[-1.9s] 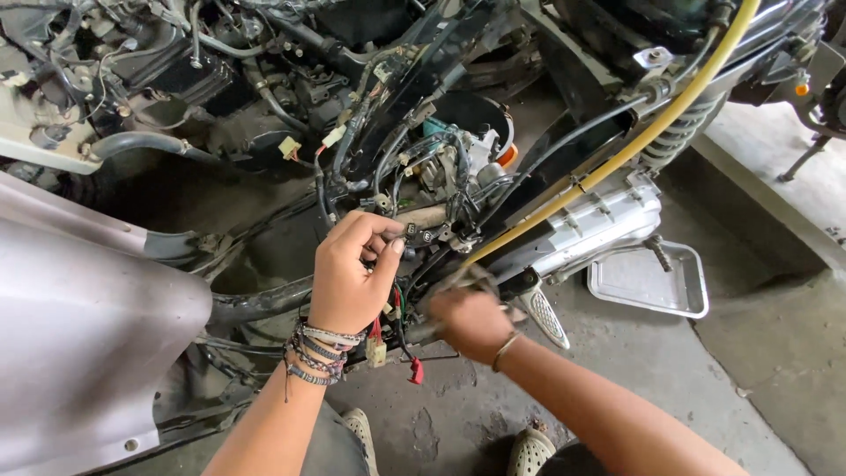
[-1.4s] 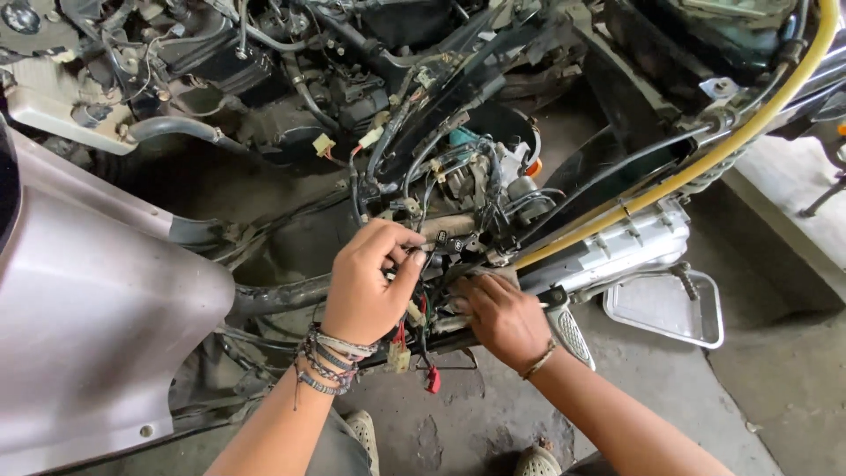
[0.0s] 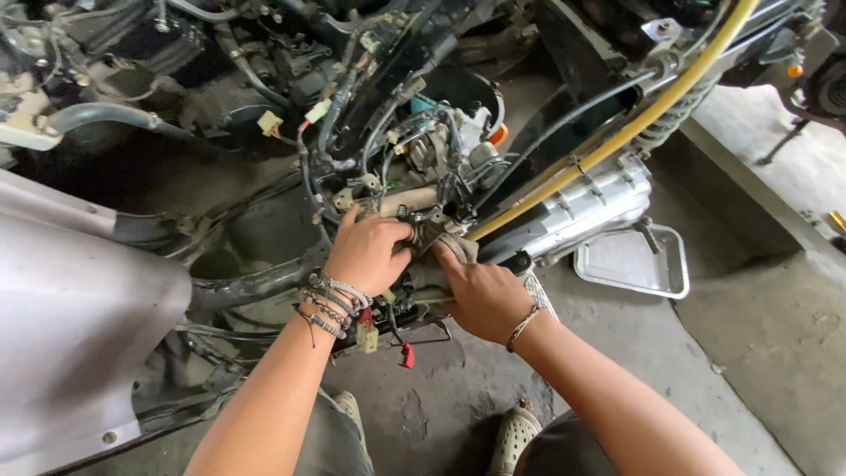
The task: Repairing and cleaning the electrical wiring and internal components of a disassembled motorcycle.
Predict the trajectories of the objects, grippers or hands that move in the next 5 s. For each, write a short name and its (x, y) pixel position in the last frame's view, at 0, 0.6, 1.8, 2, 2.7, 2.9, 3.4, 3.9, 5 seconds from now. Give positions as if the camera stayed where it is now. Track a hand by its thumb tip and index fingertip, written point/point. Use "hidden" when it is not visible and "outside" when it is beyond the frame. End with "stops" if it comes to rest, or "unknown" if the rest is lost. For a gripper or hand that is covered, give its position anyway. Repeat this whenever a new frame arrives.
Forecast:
dirty grey rag: (444, 239) (435, 255) (407, 265) (368, 235) (319, 210) (237, 206) (20, 294) (251, 286) (305, 282)
cream toothbrush: hidden (508, 283) (521, 277) (516, 278) (513, 248) (500, 274) (430, 281) hidden (449, 283)
left hand: (408, 246)/(410, 243) (422, 203)/(428, 193) (381, 225)/(388, 215) (329, 202)/(327, 190) (282, 213)/(267, 189) (173, 219)/(137, 198) outside (196, 263)/(194, 256) (284, 259)/(288, 249)
right hand: (451, 310)/(439, 246) (497, 286)/(489, 276) (511, 292)/(502, 267) (506, 291)/(497, 266) (526, 265)/(515, 251) (523, 279)/(499, 267) (456, 280)/(433, 288) (450, 293)/(450, 292) (463, 304)/(451, 301)

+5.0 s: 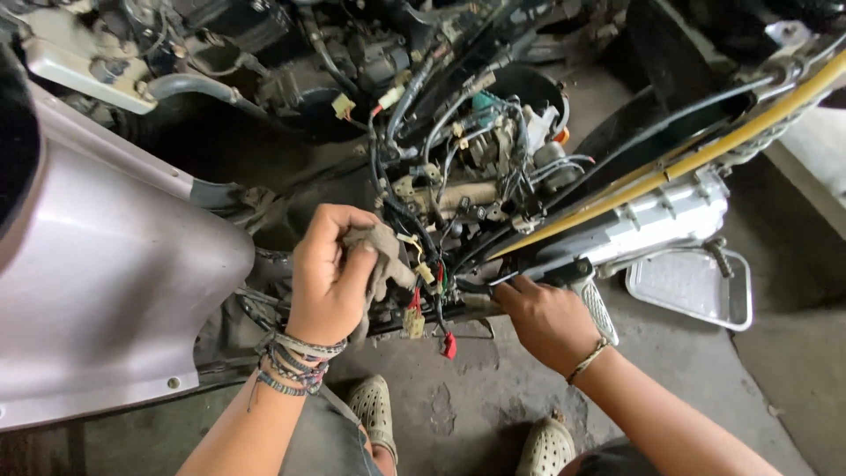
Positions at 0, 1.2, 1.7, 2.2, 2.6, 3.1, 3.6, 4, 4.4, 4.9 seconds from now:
dirty grey rag: (379, 258) (437, 298) (379, 221) (383, 214) (454, 180) (461, 184) (460, 186) hidden hidden hidden
cream toothbrush: (502, 280) (577, 258) (470, 127) (469, 129) hidden hidden hidden (489, 157) (497, 194) (497, 186)
left hand: (362, 234)/(368, 225) (439, 298)/(439, 311) (381, 215)/(389, 212) (390, 208)/(390, 206) (457, 186)/(457, 178) (460, 177)/(456, 194) (462, 181)/(460, 186) (461, 189)/(457, 191) (451, 187)/(458, 188) (469, 196)/(456, 194)
right hand: (515, 304)/(502, 299) (596, 267)/(586, 257) (497, 122)/(502, 128) (503, 139)/(511, 138) (485, 136)/(488, 145) (526, 167)/(519, 167) (508, 178)/(515, 186) (517, 141)/(523, 147) (528, 165)/(530, 169) (516, 170)/(519, 178)

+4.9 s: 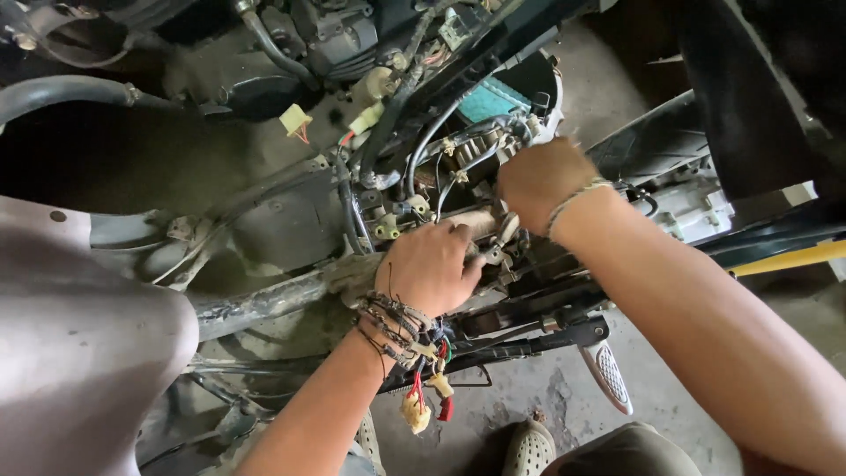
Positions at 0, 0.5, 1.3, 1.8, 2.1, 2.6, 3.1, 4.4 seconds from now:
cream toothbrush: (508, 230) hidden hidden hidden hidden hidden (530, 226) (816, 258)
left hand: (481, 260)/(462, 249) (477, 255)/(460, 248) (477, 263)/(464, 248) (463, 249)/(442, 239) (464, 258)/(444, 224) (466, 257)/(447, 230) (465, 254)/(446, 237) (480, 256)/(448, 237)
right hand: (531, 214)/(534, 221) (531, 230)/(532, 238) (529, 244)/(531, 253) (519, 239)/(527, 249) (510, 254)/(516, 261) (489, 265)/(509, 268) (545, 181)/(554, 190) outside

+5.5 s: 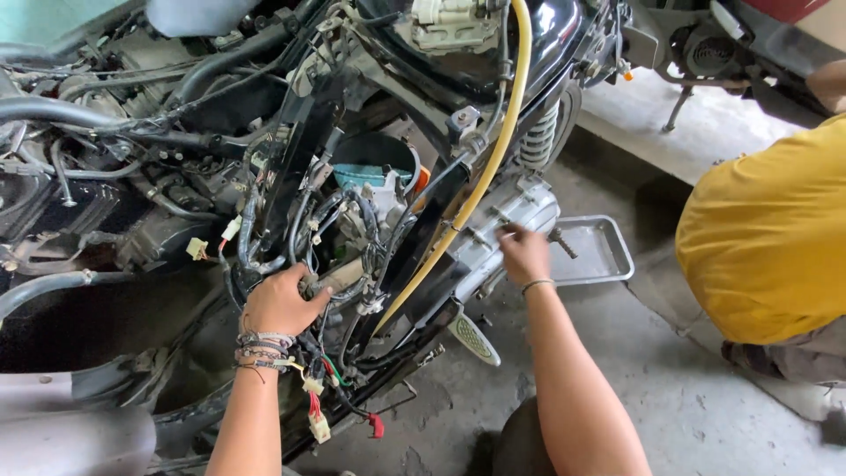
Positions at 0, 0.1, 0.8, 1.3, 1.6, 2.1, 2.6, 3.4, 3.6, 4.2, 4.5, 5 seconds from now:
dirty grey rag: (307, 284) (306, 283) (307, 284) (298, 285) (279, 300) (235, 337) (371, 365) (402, 342) (408, 348) (391, 360) (377, 370) (336, 389)
cream toothbrush: (506, 227) (509, 236) (497, 220) (479, 249) (507, 226) (490, 267) (432, 343) (487, 297) (483, 284) (460, 291) (456, 326) (481, 313)
left hand: (329, 285)/(308, 292) (328, 286)/(307, 291) (328, 286)/(306, 289) (321, 288)/(300, 289) (307, 296)/(282, 284) (217, 330)/(222, 317) (356, 381)/(351, 374) (337, 355)/(338, 353) (336, 349)/(340, 345) (325, 347)/(326, 348) (332, 351)/(333, 351) (326, 358)/(326, 358)
right hand: (496, 235)/(497, 231) (491, 240)/(494, 237) (502, 235)/(501, 233) (482, 256)/(477, 257) (517, 247)/(510, 249) (478, 291)/(473, 286) (397, 371)/(415, 366) (478, 313)/(476, 322) (484, 309)/(470, 316) (459, 317)/(466, 313) (430, 334)/(464, 343) (446, 328)/(462, 333)

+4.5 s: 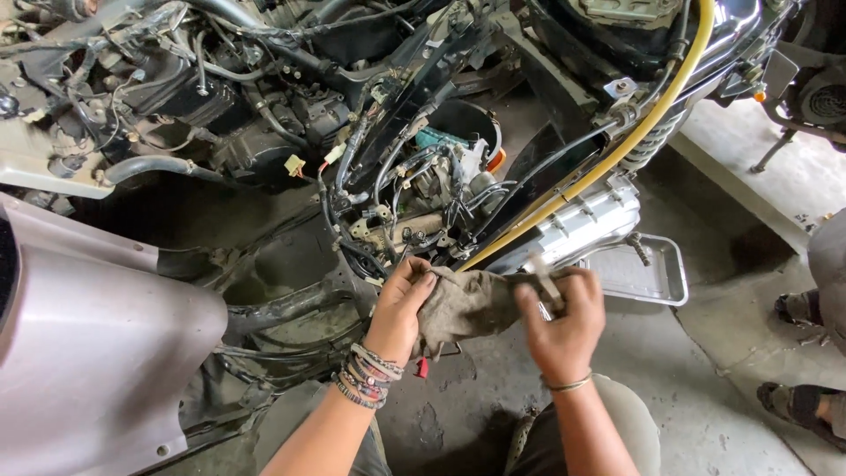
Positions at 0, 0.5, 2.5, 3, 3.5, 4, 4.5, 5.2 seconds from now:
dirty grey rag: (465, 304) (436, 306) (523, 301) (532, 304) (532, 313) (479, 343) (486, 325) (460, 303)
cream toothbrush: (547, 284) (575, 279) (554, 275) (593, 252) (611, 263) (498, 279) (576, 274) (535, 294)
left hand: (432, 275)/(432, 275) (433, 277)/(433, 277) (432, 313)/(492, 288) (430, 298)/(500, 295) (409, 308)/(496, 298) (485, 344)/(494, 351) (485, 328)/(504, 322) (454, 328)/(480, 298)
right hand: (520, 285)/(550, 302) (537, 284)/(549, 293) (528, 300)/(519, 283) (511, 296)/(504, 313) (561, 269)/(546, 272) (492, 309)/(471, 308) (556, 277)/(523, 262) (526, 294)/(494, 270)

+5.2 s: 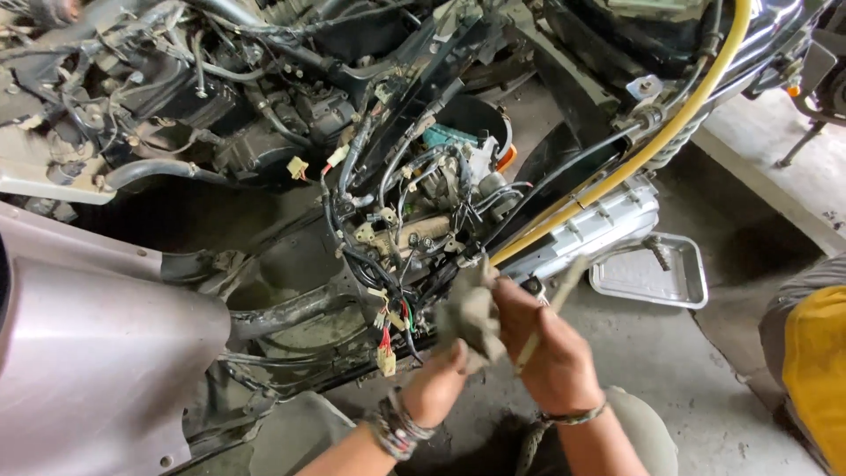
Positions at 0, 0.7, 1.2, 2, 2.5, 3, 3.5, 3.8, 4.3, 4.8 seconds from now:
dirty grey rag: (469, 315) (434, 302) (441, 306) (421, 289) (461, 335) (439, 308) (469, 307) (498, 313) (501, 269) (480, 222)
cream toothbrush: (551, 311) (561, 303) (504, 329) (531, 305) (507, 318) (567, 302) (542, 321) (593, 319) (623, 369) (537, 267)
left hand: (463, 343)/(490, 308) (431, 302)/(445, 284) (450, 317)/(459, 305) (417, 283)/(440, 271) (461, 327)/(480, 314) (454, 319)/(471, 290) (490, 312)/(498, 311) (509, 300)/(519, 296) (516, 248)/(531, 245) (499, 216)/(518, 217)
right hand: (542, 311)/(506, 283) (550, 299)/(505, 280) (503, 322)/(473, 346) (519, 317)/(511, 354) (508, 308)/(470, 317) (554, 296)/(512, 286) (533, 312)/(489, 299) (587, 308)/(543, 284) (622, 358)/(567, 319) (526, 260)/(503, 264)

